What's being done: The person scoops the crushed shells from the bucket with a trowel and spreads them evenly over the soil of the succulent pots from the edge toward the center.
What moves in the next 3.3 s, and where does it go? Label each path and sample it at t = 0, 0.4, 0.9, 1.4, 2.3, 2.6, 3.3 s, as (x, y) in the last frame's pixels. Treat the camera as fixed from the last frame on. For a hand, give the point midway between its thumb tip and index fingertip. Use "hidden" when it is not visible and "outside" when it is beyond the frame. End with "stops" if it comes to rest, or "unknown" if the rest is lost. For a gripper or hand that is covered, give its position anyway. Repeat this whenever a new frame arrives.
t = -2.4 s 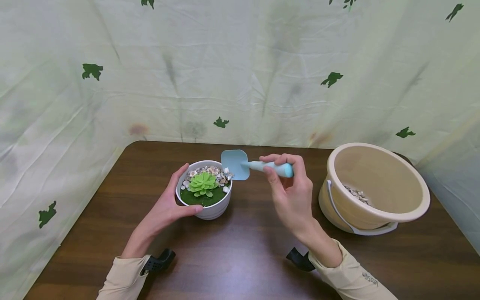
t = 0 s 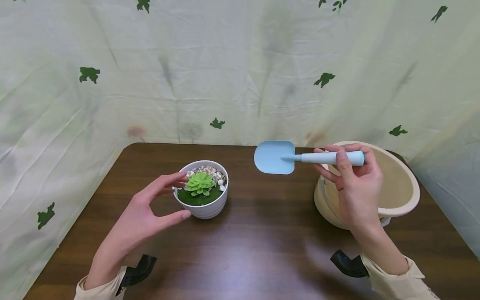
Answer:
light blue trowel: (301, 157) (324, 155) (356, 152) (392, 152) (376, 174) (374, 181) (359, 177)
left hand: (182, 195) (219, 209) (250, 199) (287, 192) (331, 172) stops
right hand: (333, 152) (360, 150) (397, 147) (439, 143) (377, 154) (368, 161) (356, 157)

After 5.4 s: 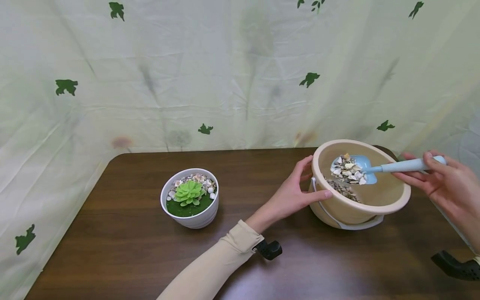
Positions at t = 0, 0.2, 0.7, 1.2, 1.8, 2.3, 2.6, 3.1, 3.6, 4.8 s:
light blue trowel: (381, 168) (382, 169) (377, 168) (367, 164) (347, 162) (331, 165) (323, 165) (302, 171) (282, 171) (246, 179)
left hand: (315, 174) (308, 180) (292, 194) (275, 211) (235, 232) (170, 236) (148, 218) (157, 199) (171, 193) (173, 194)
right hand: (419, 158) (421, 157) (417, 157) (405, 156) (384, 152) (366, 152) (357, 153) (334, 157) (312, 154) (269, 164)

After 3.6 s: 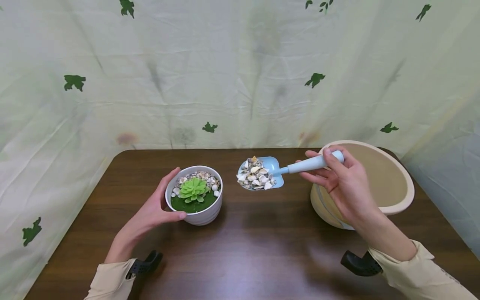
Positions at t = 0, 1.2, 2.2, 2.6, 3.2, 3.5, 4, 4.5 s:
light blue trowel: (287, 170) (251, 177) (248, 175) stops
right hand: (317, 153) (274, 163) (268, 161) stops

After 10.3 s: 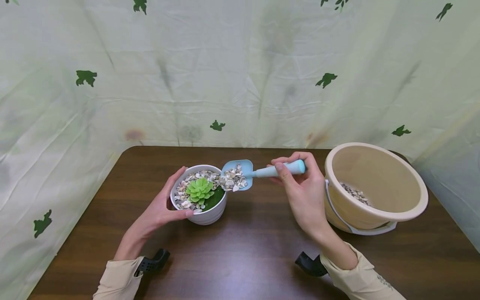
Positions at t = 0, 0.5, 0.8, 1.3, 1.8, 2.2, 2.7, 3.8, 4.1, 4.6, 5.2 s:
light blue trowel: (257, 173) (256, 174) (255, 175) (255, 174) (254, 173) (254, 173) (251, 171) (249, 169) (246, 169) (246, 168) (250, 166)
right hand: (274, 163) (273, 164) (272, 164) (271, 163) (268, 162) (268, 162) (265, 161) (261, 162) (258, 161) (255, 156) (259, 151)

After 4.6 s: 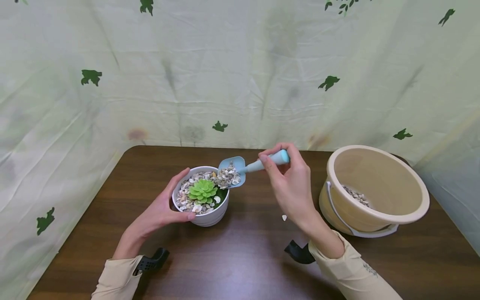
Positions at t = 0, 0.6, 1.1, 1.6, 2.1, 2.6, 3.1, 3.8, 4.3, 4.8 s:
light blue trowel: (249, 168) (253, 166) (259, 168) (258, 170) (258, 171) (259, 172) (257, 173) stops
right hand: (258, 156) (262, 152) (269, 155) (268, 158) (268, 160) (268, 161) (266, 162) (263, 164) (262, 166) (263, 176)

